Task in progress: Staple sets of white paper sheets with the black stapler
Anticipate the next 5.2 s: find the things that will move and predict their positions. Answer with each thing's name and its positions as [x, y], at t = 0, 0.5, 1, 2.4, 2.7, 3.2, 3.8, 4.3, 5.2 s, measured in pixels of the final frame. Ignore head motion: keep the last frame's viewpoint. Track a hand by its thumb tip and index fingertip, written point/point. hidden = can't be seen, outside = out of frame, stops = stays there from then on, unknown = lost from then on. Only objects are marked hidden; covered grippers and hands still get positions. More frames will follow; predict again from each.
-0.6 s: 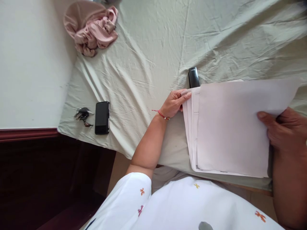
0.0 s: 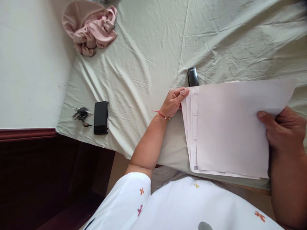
left hand: [190, 88]/[186, 99] [194, 93]/[191, 101] [194, 93]/[190, 104] [193, 100]/[192, 103] [195, 101]/[189, 104] [196, 100]/[188, 103] [193, 98]/[189, 102] [196, 103]/[189, 103] [194, 96]/[189, 102]
right hand: [254, 114]/[261, 104] [255, 114]/[261, 105] [254, 113]/[263, 108] [255, 113]/[261, 106] [255, 113]/[260, 105] [259, 112]/[270, 104] [256, 113]/[265, 107] [255, 113]/[262, 108] [259, 114]/[265, 114]

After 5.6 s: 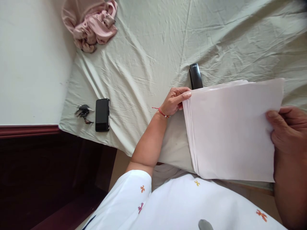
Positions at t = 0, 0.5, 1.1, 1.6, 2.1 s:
stack of white paper sheets: [234, 131] [233, 130] [234, 129] [232, 129] [225, 131]
left hand: [195, 92]/[192, 100] [197, 100]/[191, 101] [194, 90]/[191, 100] [195, 94]/[191, 101] [197, 95]/[191, 102]
right hand: [263, 112]/[269, 112] [262, 112]/[268, 112] [266, 112]/[271, 111] [262, 111]/[268, 113] [253, 110]/[262, 95]

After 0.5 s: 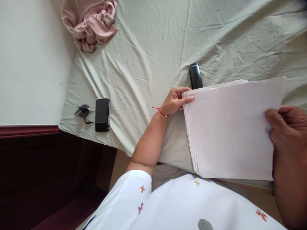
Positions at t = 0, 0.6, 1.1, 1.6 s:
stack of white paper sheets: [233, 130] [234, 129] [233, 129] [225, 131]
left hand: [198, 99]/[191, 101] [194, 90]/[191, 100] [195, 94]/[191, 101] [197, 95]/[192, 102]
right hand: [262, 111]/[268, 112] [266, 112]/[271, 110] [262, 111]/[269, 112] [253, 110]/[262, 95]

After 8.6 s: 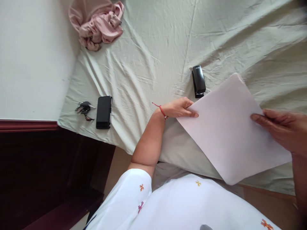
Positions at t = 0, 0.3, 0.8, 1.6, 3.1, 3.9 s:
stack of white paper sheets: [232, 128] [235, 127] [236, 127] [236, 129] hidden [229, 116]
left hand: [201, 118]/[197, 118] [196, 105]/[194, 100] [192, 95]/[191, 92] [195, 90]/[194, 86] [198, 82]/[199, 84] [201, 97]/[196, 102]

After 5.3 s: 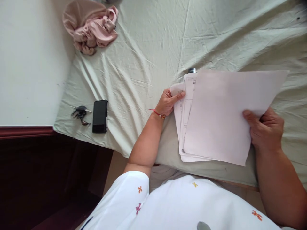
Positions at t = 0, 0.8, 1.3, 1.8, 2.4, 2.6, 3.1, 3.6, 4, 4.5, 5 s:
left hand: [186, 92]/[187, 92] [186, 95]/[186, 94] [181, 89]/[183, 91] [184, 95]/[184, 94] [181, 97]/[184, 95] [182, 97]/[181, 96] [184, 99]/[178, 100] [187, 98]/[186, 96] [185, 97]/[186, 93] [184, 92]/[187, 91] [187, 93]/[188, 95]
right hand: [243, 112]/[248, 105] [245, 112]/[251, 103] [245, 112]/[251, 104] [244, 112]/[250, 105] [244, 112]/[248, 105] [244, 111]/[249, 104] [245, 111]/[249, 104] [245, 112]/[250, 103] [252, 113]/[256, 107] [249, 113]/[255, 106] [258, 110]/[261, 121]

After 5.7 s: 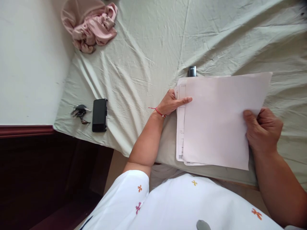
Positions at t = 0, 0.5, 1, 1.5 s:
stack of white paper sheets: [218, 121] [214, 117] [210, 104] [215, 90]
left hand: [192, 98]/[191, 94] [190, 95]/[188, 91] [184, 89]/[185, 85] [174, 76]/[176, 71]
right hand: [244, 111]/[246, 116] [237, 115]/[254, 100] [241, 123]/[254, 98] [255, 130]/[256, 118]

